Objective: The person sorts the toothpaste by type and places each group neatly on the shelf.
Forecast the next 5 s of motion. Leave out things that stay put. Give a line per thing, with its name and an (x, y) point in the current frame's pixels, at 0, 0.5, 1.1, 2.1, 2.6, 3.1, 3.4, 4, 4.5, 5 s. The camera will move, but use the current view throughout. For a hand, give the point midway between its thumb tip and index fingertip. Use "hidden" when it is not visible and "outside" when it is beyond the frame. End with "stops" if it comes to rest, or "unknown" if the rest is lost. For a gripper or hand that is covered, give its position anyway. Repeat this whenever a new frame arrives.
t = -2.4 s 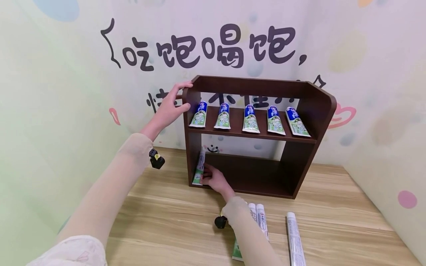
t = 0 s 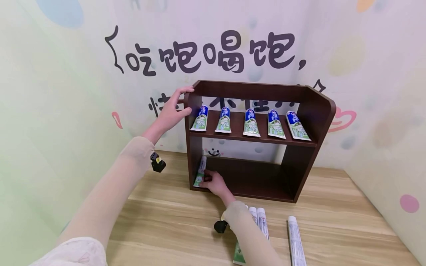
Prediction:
right hand: (201, 177) (205, 176) (217, 178) (257, 198) (260, 211) (259, 224) (258, 226) (258, 225) (259, 223) (260, 218)

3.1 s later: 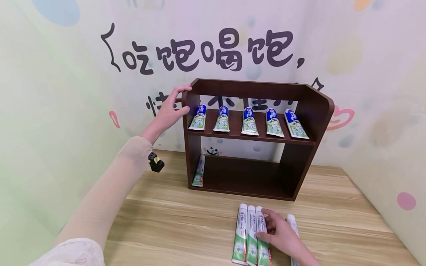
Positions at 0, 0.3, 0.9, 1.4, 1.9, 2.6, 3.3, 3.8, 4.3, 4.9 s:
green and white toothpaste tube: (262, 236) (262, 237) (262, 238) (263, 237) (263, 232) (251, 216) (238, 197) (227, 182) (221, 169) (217, 160)
right hand: (258, 222) (256, 225) (257, 224) (257, 222) (259, 217) (250, 202) (238, 187) (229, 174) (223, 161) (219, 153)

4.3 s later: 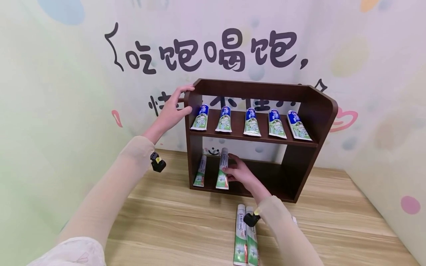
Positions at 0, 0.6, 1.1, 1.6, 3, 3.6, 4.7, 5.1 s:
green and white toothpaste tube: (223, 169) (219, 161) (218, 162) (217, 168) (216, 172) stops
right hand: (225, 161) (221, 154) (218, 155) (217, 163) (216, 172) stops

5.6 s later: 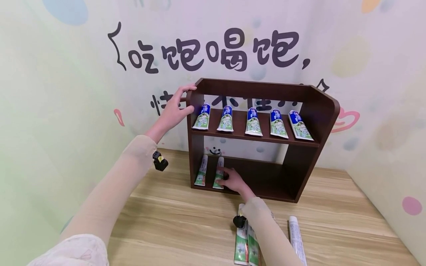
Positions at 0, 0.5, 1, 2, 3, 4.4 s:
green and white toothpaste tube: (252, 238) (252, 238) (252, 238) (252, 238) (253, 236) (262, 236)
right hand: (217, 174) (217, 174) (223, 171) (247, 189) (248, 216) (258, 217)

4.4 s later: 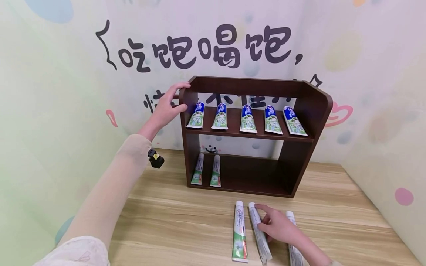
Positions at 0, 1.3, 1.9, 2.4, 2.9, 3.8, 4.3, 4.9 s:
green and white toothpaste tube: (259, 233) (251, 234) (255, 233) (257, 229) (256, 228) (247, 197) (243, 182) (242, 173)
right hand: (255, 215) (242, 220) (245, 218) (247, 215) (248, 214) (247, 189) (244, 176) (244, 168)

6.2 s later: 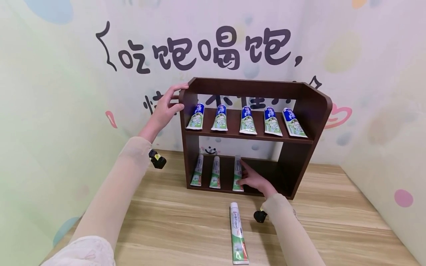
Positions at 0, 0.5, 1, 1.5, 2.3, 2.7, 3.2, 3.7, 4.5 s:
right hand: (238, 170) (237, 172) (237, 172) (237, 173) (237, 173) (237, 173) (241, 171) (238, 189) (231, 220)

